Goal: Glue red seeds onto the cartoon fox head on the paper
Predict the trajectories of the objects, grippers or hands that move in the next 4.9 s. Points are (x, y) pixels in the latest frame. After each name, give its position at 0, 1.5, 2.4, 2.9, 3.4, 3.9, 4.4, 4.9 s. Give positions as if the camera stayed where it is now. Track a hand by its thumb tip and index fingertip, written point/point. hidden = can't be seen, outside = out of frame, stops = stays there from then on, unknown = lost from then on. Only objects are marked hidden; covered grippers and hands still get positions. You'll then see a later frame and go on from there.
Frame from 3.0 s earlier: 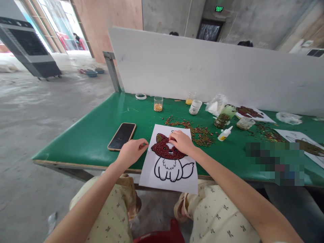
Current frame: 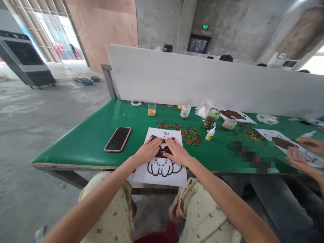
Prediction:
left hand: (159, 148)/(163, 141) (159, 147)/(161, 138) (160, 148)/(163, 141) (157, 143)/(162, 136) (145, 134)/(152, 130) (148, 134)/(147, 130) (143, 131)/(141, 128) (141, 134)/(144, 132)
right hand: (163, 154)/(164, 140) (162, 152)/(165, 139) (161, 154)/(163, 140) (165, 147)/(167, 136) (169, 142)/(171, 132) (171, 137)/(171, 129) (185, 134)/(182, 126) (185, 136)/(183, 128)

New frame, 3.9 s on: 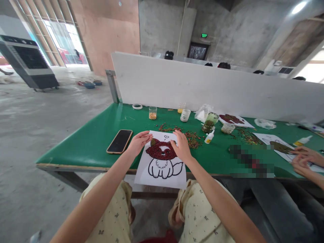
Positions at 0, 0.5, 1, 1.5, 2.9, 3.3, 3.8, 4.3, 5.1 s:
small white glue bottle with yellow label: (210, 137) (210, 137) (210, 137) (210, 137) (210, 134) (177, 136) (165, 134) (163, 135) (163, 137)
left hand: (149, 137)/(149, 132) (144, 134)/(143, 130) (142, 137)/(145, 135) (145, 137)/(146, 134) (140, 132)/(144, 131) (157, 137)/(161, 128) (165, 138)/(165, 133) (167, 139)/(165, 135) (165, 139)/(165, 137)
right hand: (172, 140)/(172, 132) (185, 137)/(183, 129) (185, 139)/(183, 131) (186, 137)/(184, 134) (207, 136)/(208, 136) (175, 138)/(178, 133) (163, 134)/(165, 132) (159, 141)/(160, 126) (160, 143)/(159, 136)

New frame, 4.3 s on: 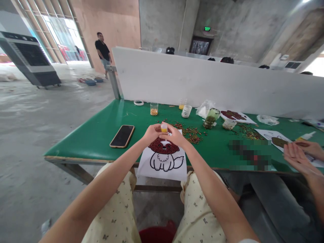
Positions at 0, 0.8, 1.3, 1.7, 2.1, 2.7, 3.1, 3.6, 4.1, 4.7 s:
right hand: (160, 136)/(161, 122) (161, 138)/(160, 131) (160, 136)/(160, 133) (160, 135)/(160, 132) (164, 130)/(162, 126) (164, 128)/(167, 126) (162, 132)/(162, 127) (162, 136)/(160, 126) (161, 136)/(160, 130) (161, 136)/(160, 129)

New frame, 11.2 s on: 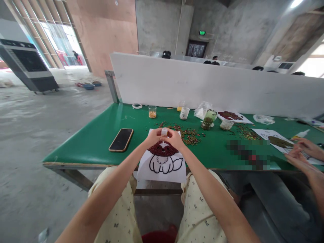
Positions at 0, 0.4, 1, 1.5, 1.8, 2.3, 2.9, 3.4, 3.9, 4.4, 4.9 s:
small white glue bottle with yellow label: (165, 133) (164, 133) (165, 133) (165, 133) (166, 133) (166, 133) (166, 133) (166, 133) (166, 132) (168, 134) (175, 123)
left hand: (168, 137)/(168, 133) (166, 138)/(167, 134) (168, 137)/(168, 134) (168, 138)/(168, 134) (168, 138)/(168, 134) (169, 137)/(168, 133) (170, 138)/(169, 134) (170, 137)/(169, 134) (169, 137)/(168, 132) (164, 133)/(172, 129) (158, 129)/(167, 124)
right hand: (160, 139)/(161, 131) (160, 139)/(160, 131) (162, 139)/(161, 132) (161, 139)/(161, 132) (161, 139)/(161, 132) (162, 140)/(162, 133) (163, 140)/(162, 133) (163, 140)/(162, 133) (167, 134)/(168, 128) (172, 126)/(163, 138) (170, 129)/(170, 127)

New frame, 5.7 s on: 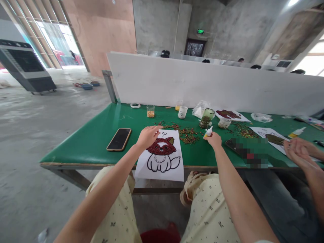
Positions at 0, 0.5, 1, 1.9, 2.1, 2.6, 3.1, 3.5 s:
left hand: (159, 132)/(163, 128) (156, 139)/(160, 138) (147, 133)/(152, 129) (146, 133)/(149, 132) stops
right hand: (204, 138)/(208, 135) (204, 139)/(210, 135) (201, 144)/(204, 145) (189, 131)/(187, 131) (190, 129)/(188, 129) (190, 131)/(189, 131) (195, 131)/(191, 130) (195, 132)/(190, 131)

